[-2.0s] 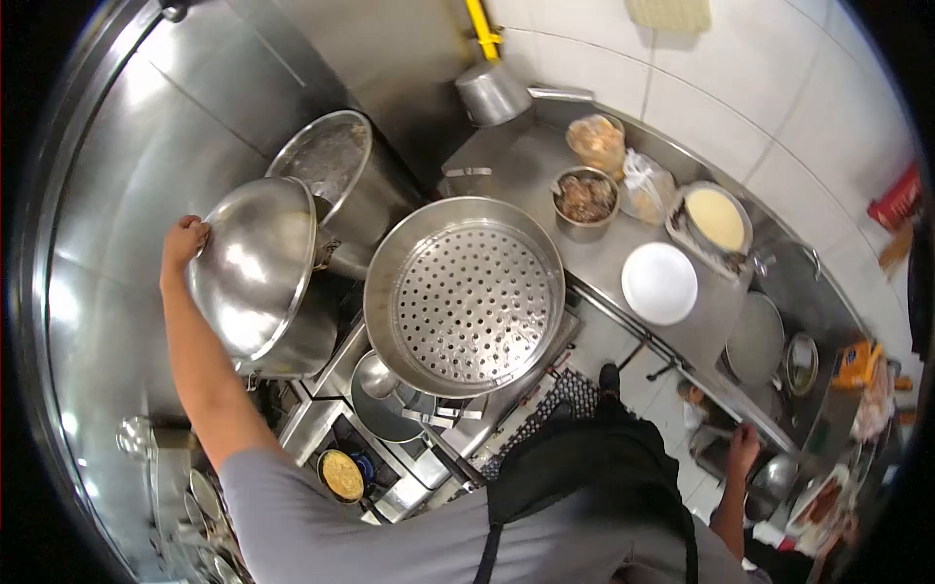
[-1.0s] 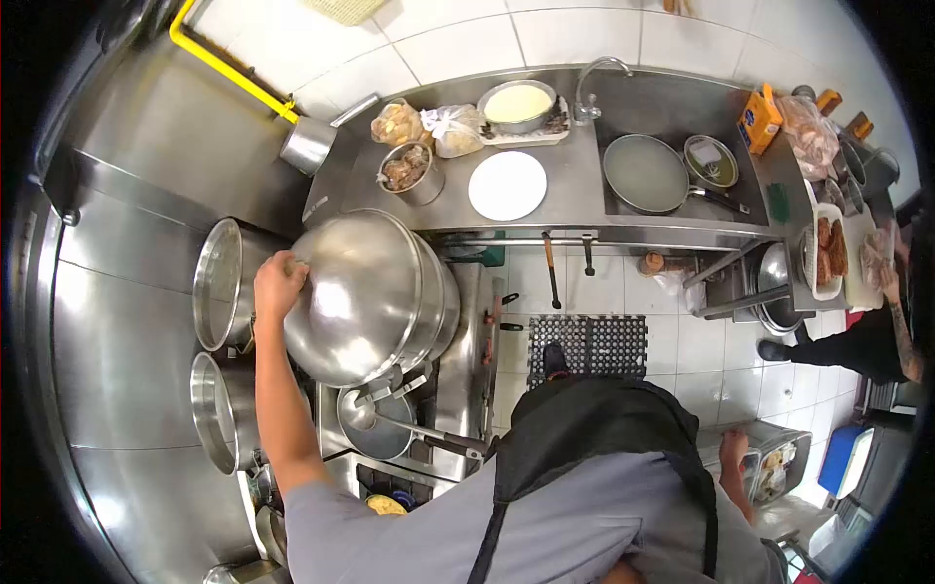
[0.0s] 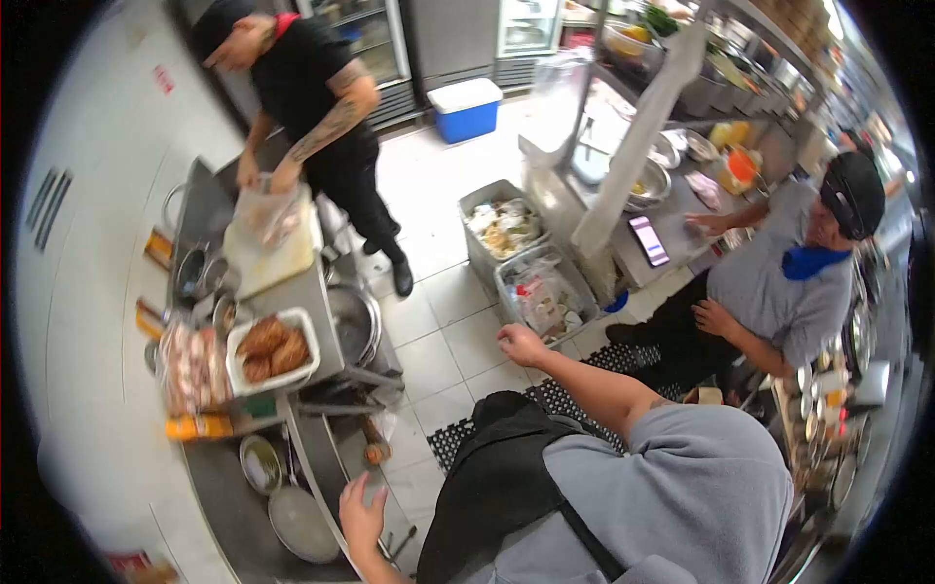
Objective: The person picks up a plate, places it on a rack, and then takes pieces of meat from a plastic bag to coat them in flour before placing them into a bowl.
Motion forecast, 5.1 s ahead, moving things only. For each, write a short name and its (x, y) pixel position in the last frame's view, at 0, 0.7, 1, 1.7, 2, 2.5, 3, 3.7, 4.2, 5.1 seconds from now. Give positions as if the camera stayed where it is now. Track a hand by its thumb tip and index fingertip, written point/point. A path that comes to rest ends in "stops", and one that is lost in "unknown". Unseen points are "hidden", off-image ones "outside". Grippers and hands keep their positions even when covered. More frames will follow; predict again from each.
long white towel: (637, 143) (635, 112) (635, 113) (597, 51) (597, 51) hidden hidden hidden hidden hidden
left hand: (385, 492)/(365, 478) (522, 183)/(521, 161) (539, 176)/(549, 174) (470, 127)/(470, 128) (475, 97)/(475, 98) (513, 60)/(512, 61) (488, 78)/(483, 81) (587, 52)/(585, 54) (571, 45)/(568, 47) (683, 50)/(682, 52)
right hand: (501, 344)/(502, 337) (561, 204)/(563, 205) (534, 202)/(538, 203) (509, 243)/(525, 259) (460, 176)/(466, 194) (481, 138)/(478, 148) (566, 124)/(569, 133) (588, 116)/(587, 122) (656, 89)/(656, 94) (685, 111)/(681, 112)

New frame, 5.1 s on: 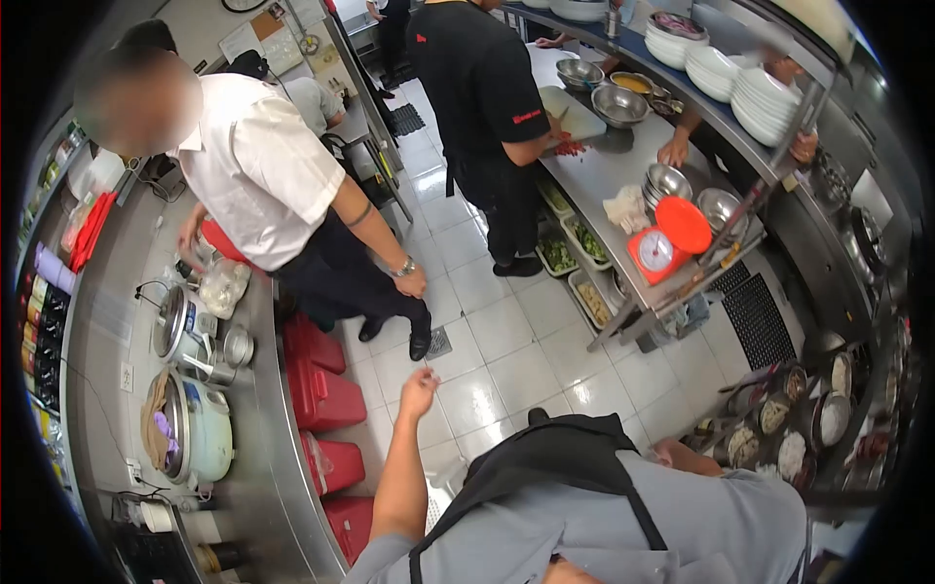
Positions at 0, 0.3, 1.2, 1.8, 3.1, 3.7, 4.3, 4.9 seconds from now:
left hand: (438, 378)/(431, 372) (456, 377)/(453, 376) (411, 244)/(411, 250) (363, 123)/(359, 125) (390, 82)/(387, 85) (385, 89)/(383, 94) (378, 74)/(378, 76) outside
right hand: (652, 448)/(652, 456) (590, 317)/(589, 316) (581, 264)/(585, 266) (519, 168)/(528, 173) (485, 97)/(490, 102) (437, 46)/(442, 49) (446, 51)/(451, 54) (462, 63)/(464, 65)

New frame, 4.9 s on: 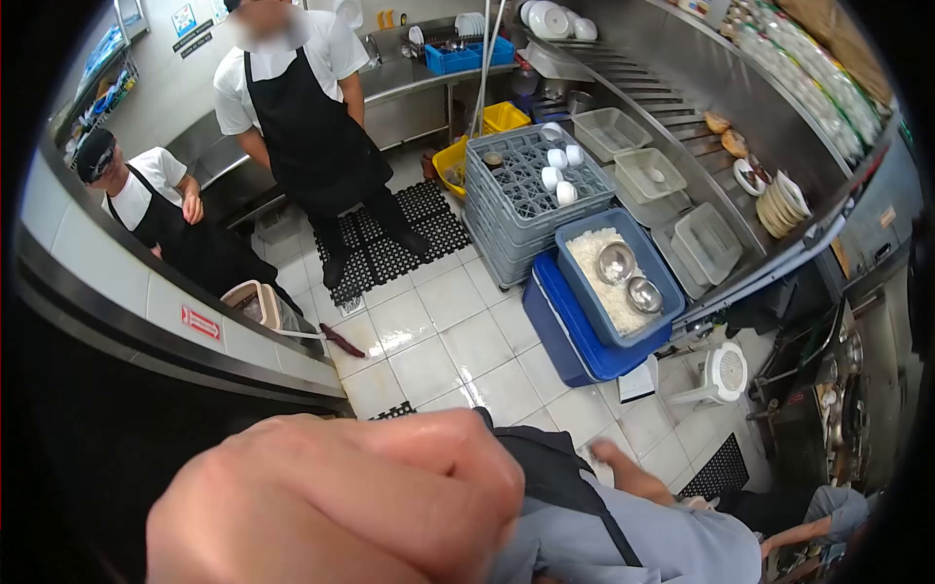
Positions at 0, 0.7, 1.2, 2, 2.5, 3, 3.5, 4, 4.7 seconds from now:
white plate: hidden (462, 19) (462, 19) (463, 19) outside (466, 21) (536, 68) (549, 134) (604, 291)
left hand: outside (462, 91)/(469, 85) (449, 56)/(445, 53) (469, 20)/(470, 20) outside (463, 0)/outside (537, 46)/(539, 45) (556, 112)/(556, 107) (616, 275)/(622, 276)
right hand: (587, 457)/(588, 457) (569, 362)/(570, 370) (579, 217)/(582, 223) (481, 183)/(483, 192) (455, 223)/(462, 233) (442, 190)/(442, 200) (474, 245)/(470, 254) (457, 324)/(451, 330) (425, 366)/(421, 366)

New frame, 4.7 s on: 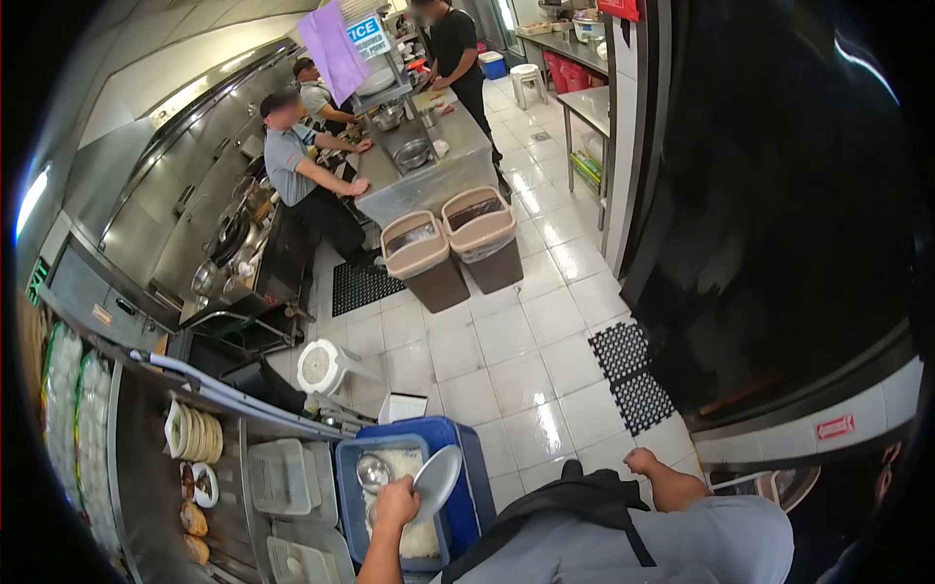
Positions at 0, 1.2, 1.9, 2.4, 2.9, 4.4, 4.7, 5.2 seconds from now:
white plate: (434, 485) (512, 128) (507, 73) (515, 82) (508, 73) (457, 55) (450, 49) (425, 38)
left hand: (416, 494)/(409, 491) (500, 130)/(497, 130) (500, 74)/(498, 74) (511, 81)/(512, 82) (505, 71)/(506, 73) (454, 56)/(452, 58) (448, 50)/(446, 53) (425, 40)/(423, 42)
right hand: (621, 460)/(624, 461) (592, 163)/(596, 167) (587, 110)/(595, 106) (581, 89)/(583, 86) (568, 96)/(576, 102) (515, 59)/(518, 61) (487, 47)/(489, 49) (482, 55)/(484, 56)

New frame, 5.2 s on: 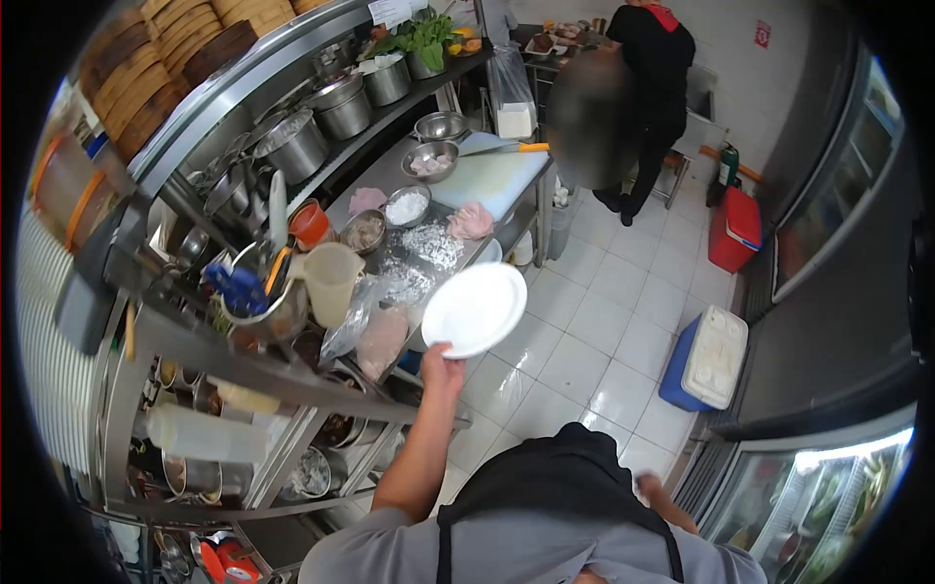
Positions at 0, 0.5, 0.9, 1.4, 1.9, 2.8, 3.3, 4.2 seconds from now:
white plate: (475, 310) (381, 177) hidden hidden hidden (393, 168) stops
left hand: (447, 345)/(446, 331) (377, 193)/(375, 192) (368, 184)/(368, 185) (387, 188)/(386, 193) (401, 159)/(401, 170) (518, 286)/(516, 300) (495, 364)/(494, 374) (365, 338)/(356, 351)
right hand: (629, 479)/(633, 479) (669, 352)/(670, 350) (647, 221)/(649, 223) (626, 255)/(627, 259) (635, 266)/(637, 273) (564, 183)/(561, 181) (468, 223)/(460, 221) (382, 300)/(359, 293)

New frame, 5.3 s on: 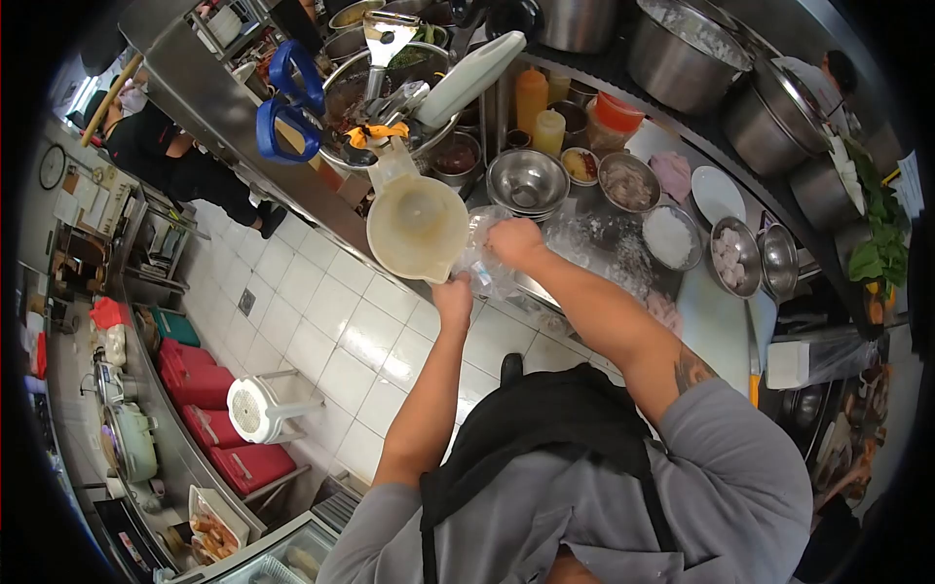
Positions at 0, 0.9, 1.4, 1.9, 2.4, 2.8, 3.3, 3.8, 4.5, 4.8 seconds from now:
thin slice of raw meat: hidden (601, 239) (624, 252) (622, 244) (620, 243) (615, 261) (639, 247) (619, 250) hidden hidden
left hand: (460, 274)/(446, 260) (590, 242)/(589, 249) (610, 255)/(607, 257) (627, 236)/(628, 232) (614, 235)/(615, 228) (607, 268)/(607, 249) (636, 252)/(632, 256) (619, 254)/(611, 251) (573, 275)/(563, 279) (588, 275)/(584, 272)
right hand: (498, 246)/(501, 244) (607, 246)/(606, 242) (634, 257)/(633, 262) (644, 260)/(639, 248) (627, 260)/(619, 261) (636, 269)/(631, 267) (655, 253)/(650, 246) (621, 258)/(618, 253) (601, 245)/(607, 242) (494, 234)/(484, 227)

